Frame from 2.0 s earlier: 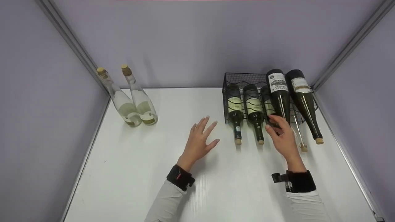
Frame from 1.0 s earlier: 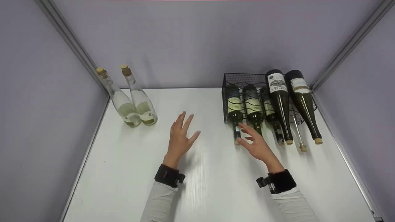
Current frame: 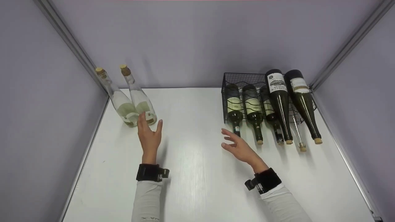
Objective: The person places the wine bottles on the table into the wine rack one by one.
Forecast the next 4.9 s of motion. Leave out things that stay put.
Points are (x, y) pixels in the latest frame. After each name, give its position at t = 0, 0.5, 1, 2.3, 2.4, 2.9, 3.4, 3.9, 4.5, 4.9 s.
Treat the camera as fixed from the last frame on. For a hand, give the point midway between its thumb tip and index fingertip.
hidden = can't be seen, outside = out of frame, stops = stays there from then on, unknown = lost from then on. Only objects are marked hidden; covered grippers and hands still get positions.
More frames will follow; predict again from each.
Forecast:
clear corked wine bottle: (139, 100) (139, 100) (140, 99) (147, 105) (148, 106) (162, 107) (174, 114) (185, 122) (191, 125) (192, 126)
left hand: (151, 116) (136, 102) (135, 95) (147, 100) (150, 100) (165, 102) (183, 112) (193, 121) (203, 130) (204, 132)

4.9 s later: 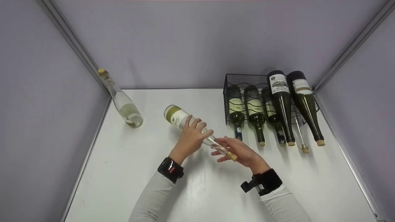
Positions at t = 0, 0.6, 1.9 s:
clear corked wine bottle: (193, 127) (193, 125) (225, 103)
left hand: (206, 134) (208, 136) (223, 133)
right hand: (217, 140) (212, 147) (237, 135)

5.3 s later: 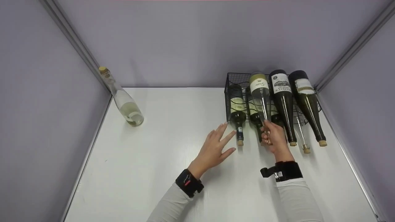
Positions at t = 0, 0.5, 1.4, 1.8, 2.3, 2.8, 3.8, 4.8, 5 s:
right hand: (263, 122) (261, 122) (268, 119) (258, 121) (237, 130) (229, 136) (227, 136) (217, 136) (217, 135)

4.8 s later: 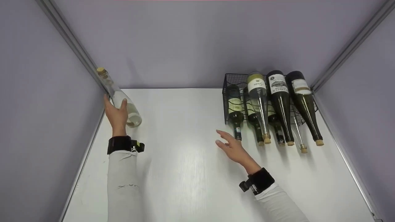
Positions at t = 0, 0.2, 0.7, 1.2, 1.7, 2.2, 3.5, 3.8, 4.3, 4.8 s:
clear corked wine bottle: (122, 102) (121, 101) (123, 102) (129, 106) (138, 107) (150, 108) (181, 117) (183, 117) (189, 116) (194, 111)
left hand: (113, 97) (114, 95) (118, 96) (129, 98) (141, 100) (160, 104) (197, 126) (200, 128) (207, 128) (209, 126)
right hand: (216, 136) (215, 136) (215, 136) (216, 136) (216, 136) (213, 134) (206, 138) (204, 142) (208, 145) (212, 144)

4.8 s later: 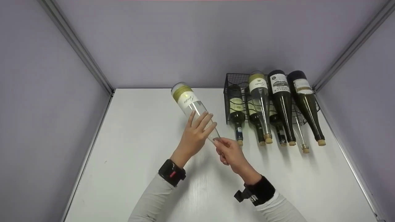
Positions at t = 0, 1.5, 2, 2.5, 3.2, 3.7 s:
clear corked wine bottle: (195, 110) (244, 103) (246, 104) (240, 105) (239, 100) (239, 98)
left hand: (210, 126) (229, 136) (227, 136) unknown
right hand: (213, 143) (241, 133) (243, 132) (240, 130) (238, 124) (238, 123)

